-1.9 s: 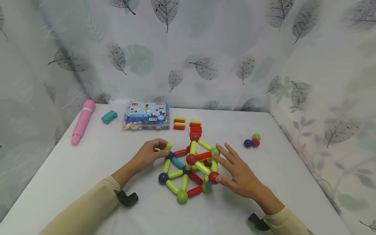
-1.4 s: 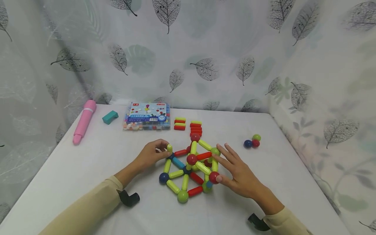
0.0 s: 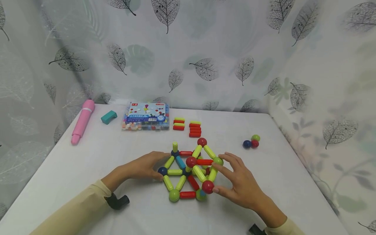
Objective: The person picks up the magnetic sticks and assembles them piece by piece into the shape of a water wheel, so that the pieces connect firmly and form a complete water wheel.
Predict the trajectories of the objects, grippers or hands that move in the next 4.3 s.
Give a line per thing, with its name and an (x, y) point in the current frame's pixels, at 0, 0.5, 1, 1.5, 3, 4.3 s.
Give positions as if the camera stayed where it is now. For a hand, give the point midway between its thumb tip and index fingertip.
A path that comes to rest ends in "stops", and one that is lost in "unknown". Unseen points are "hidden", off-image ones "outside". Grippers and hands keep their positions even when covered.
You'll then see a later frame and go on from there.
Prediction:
red magnetic stick: (179, 128) (179, 128) (179, 128) (177, 131) (180, 150) (182, 151)
left hand: (169, 168) (168, 153) (180, 131) (178, 134) (180, 149) (175, 157)

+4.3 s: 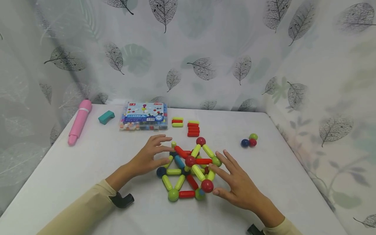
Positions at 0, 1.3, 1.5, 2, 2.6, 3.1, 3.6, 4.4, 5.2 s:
yellow-green magnetic stick: (174, 146) (174, 146) (174, 146) (174, 146) (178, 143) (191, 139) (193, 139) (193, 139) hidden
red magnetic stick: (181, 152) (181, 152) (181, 152) (181, 152) (185, 148) (191, 146) stops
green magnetic ball: (253, 136) (253, 136) (253, 136) (253, 136) (253, 136) (253, 136) (253, 136) hidden (193, 135)
left hand: (174, 156) (170, 170) (172, 179) (174, 181) (169, 179) (166, 165) (168, 164) (173, 166) unknown

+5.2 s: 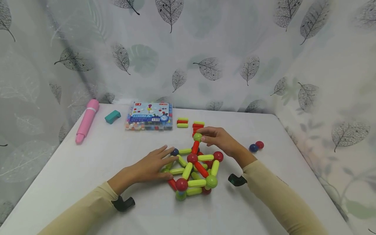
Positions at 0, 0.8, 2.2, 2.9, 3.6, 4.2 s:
red magnetic stick: (196, 148) (196, 148) (196, 148) (196, 148) (197, 148) (206, 153)
green magnetic ball: (198, 137) (200, 138) (200, 138) (200, 138) (201, 139) (217, 150)
red magnetic stick: hidden (202, 135) (208, 146) (209, 148) (209, 147) (216, 161)
right hand: (200, 136) (203, 134) (213, 148) (221, 154) (215, 164) (214, 180)

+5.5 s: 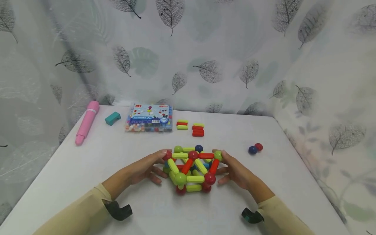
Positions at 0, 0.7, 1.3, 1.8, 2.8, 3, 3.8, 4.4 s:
red magnetic stick: (206, 155) (207, 170) (205, 177) stops
green magnetic ball: (218, 155) (221, 170) (219, 178) stops
red magnetic stick: (214, 166) (212, 182) (207, 184) stops
red magnetic stick: (198, 134) (198, 134) (198, 134) (198, 134) (198, 134) (198, 134) (203, 134) (224, 139)
left hand: (169, 152) (169, 154) (166, 162) (165, 164) (164, 164) (164, 165) (164, 171) (164, 170)
right hand: (218, 152) (219, 157) (217, 160) (214, 163) (216, 136) (207, 133) (205, 136) (223, 141)

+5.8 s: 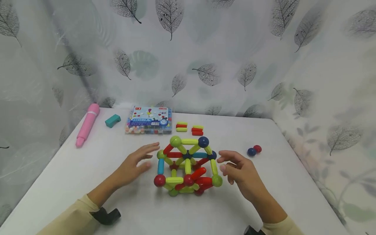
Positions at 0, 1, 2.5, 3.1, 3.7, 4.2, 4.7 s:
yellow-green magnetic stick: (182, 129) (183, 131) (172, 166) (182, 173) stops
left hand: (161, 153) (184, 135) (172, 166) (183, 174) (162, 164) stops
right hand: (219, 160) (229, 165) (214, 172) (214, 172) (239, 152) (260, 148) (259, 143)

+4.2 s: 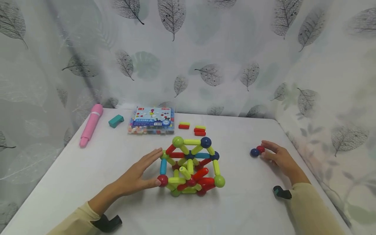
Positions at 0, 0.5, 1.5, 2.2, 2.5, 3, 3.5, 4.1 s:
red magnetic ball: (261, 149) (263, 142) (210, 166) stops
red magnetic stick: (200, 134) (200, 134) (200, 134) (200, 134) (199, 133) (213, 133) (223, 165) (217, 175)
right hand: (264, 148) (262, 144) (219, 158) (205, 133) (202, 135) (216, 135) (224, 166) (218, 175)

